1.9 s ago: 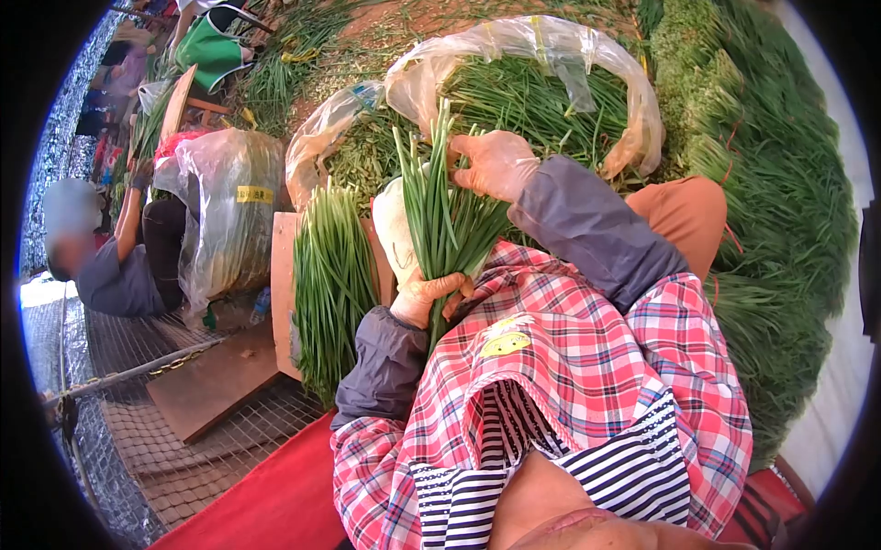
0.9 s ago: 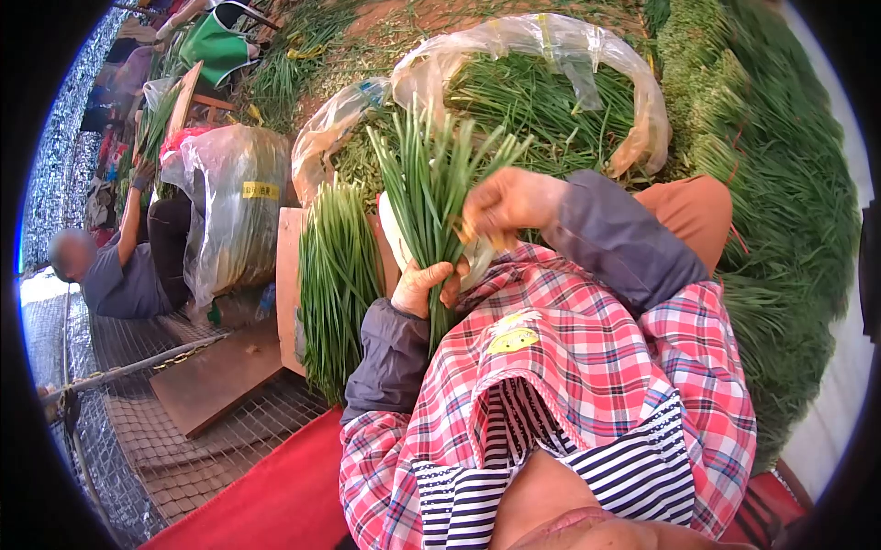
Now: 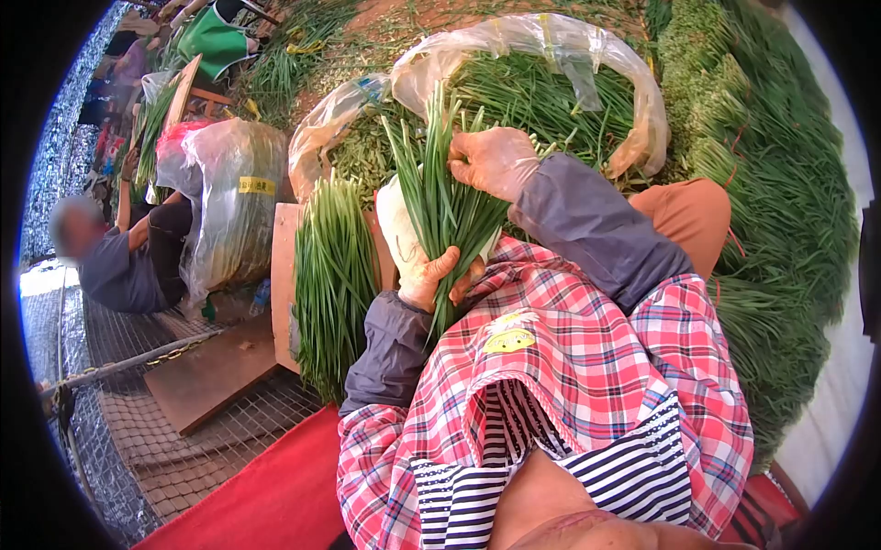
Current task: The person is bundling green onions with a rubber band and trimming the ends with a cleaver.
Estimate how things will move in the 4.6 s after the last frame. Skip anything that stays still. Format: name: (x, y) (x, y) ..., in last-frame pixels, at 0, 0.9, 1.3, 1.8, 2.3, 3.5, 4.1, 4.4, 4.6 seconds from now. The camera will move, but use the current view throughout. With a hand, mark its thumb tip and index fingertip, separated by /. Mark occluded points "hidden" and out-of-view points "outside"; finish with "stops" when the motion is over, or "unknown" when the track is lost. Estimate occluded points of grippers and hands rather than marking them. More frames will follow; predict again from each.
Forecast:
small bunch of green onions: (446, 213) (488, 134) (585, 135) (532, 223) (522, 231) (496, 230) (526, 231) stops
left hand: (450, 251)/(473, 255) (496, 199)/(453, 152) (456, 182)/(467, 138) (480, 150)/(483, 141) (438, 157)/(441, 154) (475, 184)/(479, 154) (525, 177)/(531, 152) (516, 183)/(523, 160) (519, 177)/(526, 153)
right hand: (451, 168)/(458, 157) (466, 152)/(467, 122) (564, 121)/(525, 108) (558, 228)/(541, 248) (665, 196)/(660, 173) (502, 227)/(514, 239) (445, 204)/(458, 174) (459, 159)/(455, 133) (490, 118)/(467, 88)

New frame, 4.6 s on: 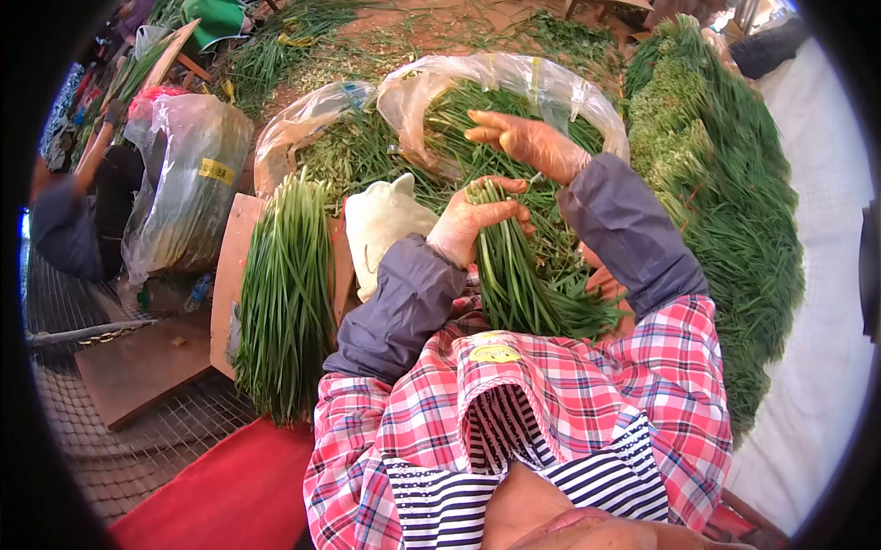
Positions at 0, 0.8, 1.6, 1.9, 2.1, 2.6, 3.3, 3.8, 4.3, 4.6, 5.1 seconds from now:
small bunch of green onions: (507, 258) (531, 222) (441, 197) (471, 216) (478, 220) (467, 222) (452, 213) (436, 209) (372, 168) (423, 174) (345, 71)
left hand: (512, 205)/(518, 184) (350, 109)/(360, 97) (422, 151)/(421, 118) (460, 169)/(458, 138) (473, 176)/(473, 153) (456, 175)/(452, 148) (427, 155)/(433, 131) (395, 147)/(402, 138) (261, 139)/(272, 147) (448, 129)/(438, 123) (406, 205)/(303, 127)
right hand: (504, 144)/(475, 112) (532, 242)/(500, 223) (542, 146)/(531, 129) (466, 156)/(460, 146) (456, 166)/(456, 161) (495, 118)/(492, 138) (458, 166)/(434, 122) (493, 183)/(500, 180) (549, 251)/(554, 238) (479, 217)/(481, 100) (304, 102)/(324, 59)

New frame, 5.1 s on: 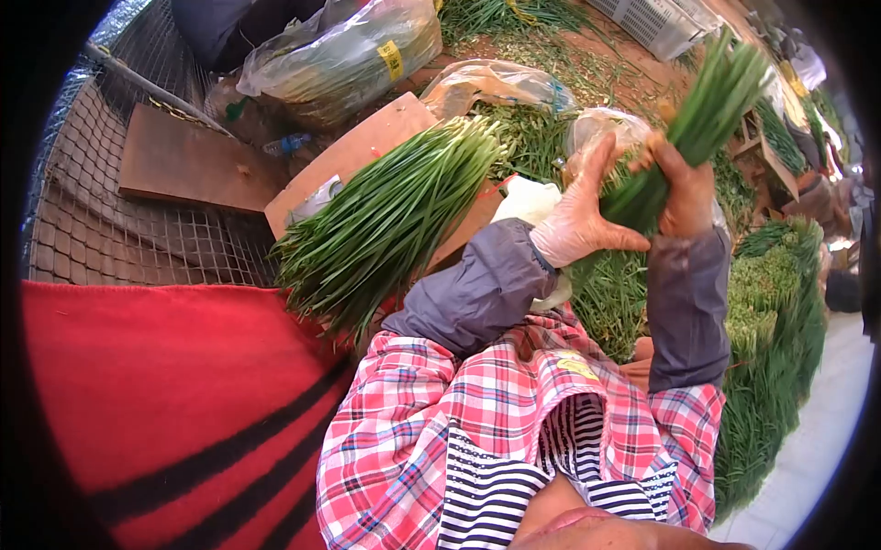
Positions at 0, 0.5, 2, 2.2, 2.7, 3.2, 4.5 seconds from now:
small bunch of green onions: (681, 144) (369, 102) hidden hidden hidden hidden hidden
large bundle of green onions: (388, 216) (388, 216) (428, 224) (427, 215) (417, 221) (414, 222) (405, 220)
red rubber band: hidden hidden hidden hidden (381, 171) (381, 171) (503, 222)
left hand: (637, 251)/(606, 132) (354, 160)/(355, 119) (422, 215)/(423, 195) (408, 171)/(397, 143) (454, 218)/(430, 164) (437, 220)/(416, 165) (432, 223)/(408, 168)
right hand: (656, 139)/(659, 109) (477, 209)/(440, 166) (463, 215)/(431, 173) (459, 210)/(433, 176) (455, 207)/(444, 173) (538, 223)/(538, 219) (497, 223)/(493, 221)

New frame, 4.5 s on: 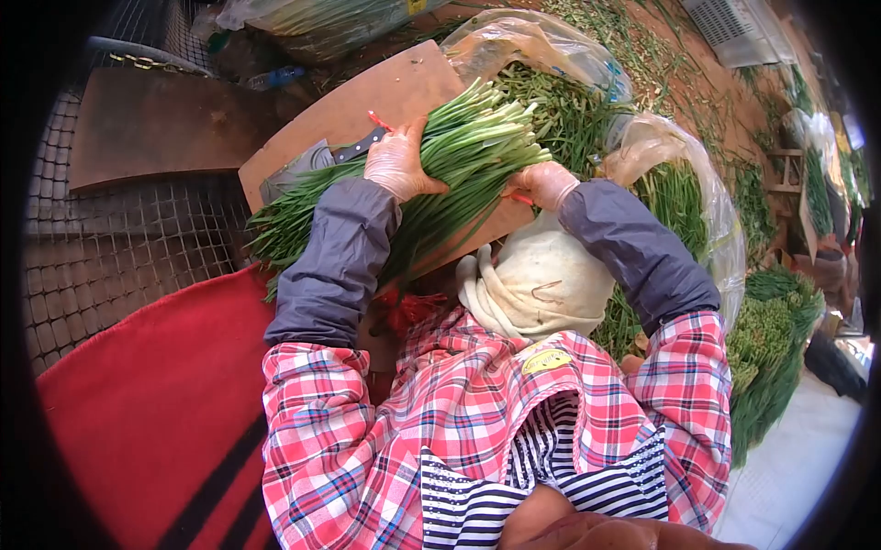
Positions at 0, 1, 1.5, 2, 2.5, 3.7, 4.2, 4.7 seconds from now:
large bundle of green onions: (410, 186) (380, 197) (400, 201) stops
red rubber band: (520, 198) (458, 151) (453, 173) (455, 179) (456, 180) (454, 166) (474, 167) (471, 164)
left hand: (440, 188)/(422, 119) (456, 195)/(435, 127) (399, 144)/(398, 143) (398, 148)/(401, 142) (413, 147)/(399, 148) (443, 142)/(434, 142) (448, 139)/(447, 135) (451, 141)/(444, 142)
right hand: (512, 195)/(508, 191) (459, 159)/(458, 150) (452, 186)/(454, 170) (455, 194)/(458, 179) (459, 192)/(456, 181) (449, 167)/(449, 163) (461, 160)/(471, 161) (459, 158)/(471, 160)

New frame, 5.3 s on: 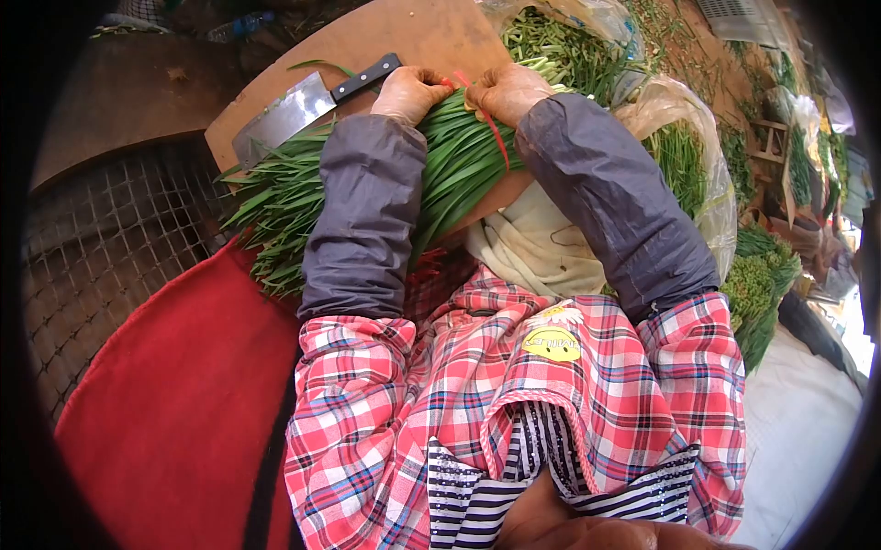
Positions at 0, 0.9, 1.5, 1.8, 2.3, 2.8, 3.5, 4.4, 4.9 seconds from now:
large bundle of green onions: (420, 165) (420, 165) (420, 165) (420, 165) (450, 175) (426, 163) (431, 154) (450, 183) (445, 178)
red rubber band: (482, 114) (458, 84) (459, 90) (465, 93) (479, 130) (475, 126) (461, 127) (471, 141) (469, 129)
left hand: (449, 89)/(442, 85) (453, 87)/(442, 74) (453, 89)/(453, 74) (459, 94)/(454, 85) (450, 102)/(448, 99) (453, 149)/(450, 148) (457, 181)/(441, 108) (453, 149)/(441, 136) (427, 109)/(422, 98)
right hand: (469, 98)/(479, 104) (466, 96)/(475, 91) (460, 97)/(473, 90) (464, 97)/(477, 91) (513, 168)/(482, 88) (496, 163)/(462, 77) (521, 151)/(488, 80) (521, 143)/(513, 117) (524, 108)/(518, 80)

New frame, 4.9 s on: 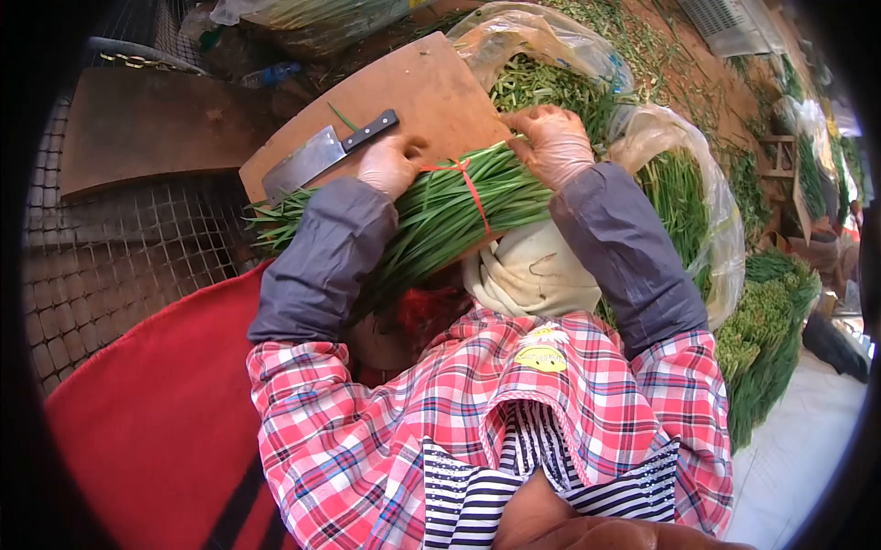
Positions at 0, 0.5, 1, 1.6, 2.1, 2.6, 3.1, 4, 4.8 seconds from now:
large bundle of green onions: (429, 213) (426, 205) (415, 187) (406, 188) (411, 171) (415, 195) (407, 203) (483, 195) (452, 170)
red rubber band: (464, 172) (468, 164) (456, 162) (455, 135) (442, 169) (442, 169) (442, 169) (442, 169) hidden
cleaver with black handle: (319, 155) (319, 155) (319, 155) (319, 155) (319, 155) (319, 155) (319, 155) (362, 64) (629, 60)
left hand: (424, 155)/(421, 146) (464, 230)/(447, 162) (445, 193)/(427, 162) (467, 186)/(432, 124) (457, 185)/(427, 131) (438, 220)/(408, 149) (310, 263)/(283, 222) (401, 68)/(402, 33) (484, 157)/(468, 99)
right hand: (504, 149)/(498, 124) (466, 165)/(470, 157) (460, 175)/(456, 174) (448, 117)/(442, 119) (499, 219)/(491, 177) (502, 185)/(460, 122) (551, 169)/(535, 101) (518, 170)/(451, 205) (643, 171)/(645, 125)

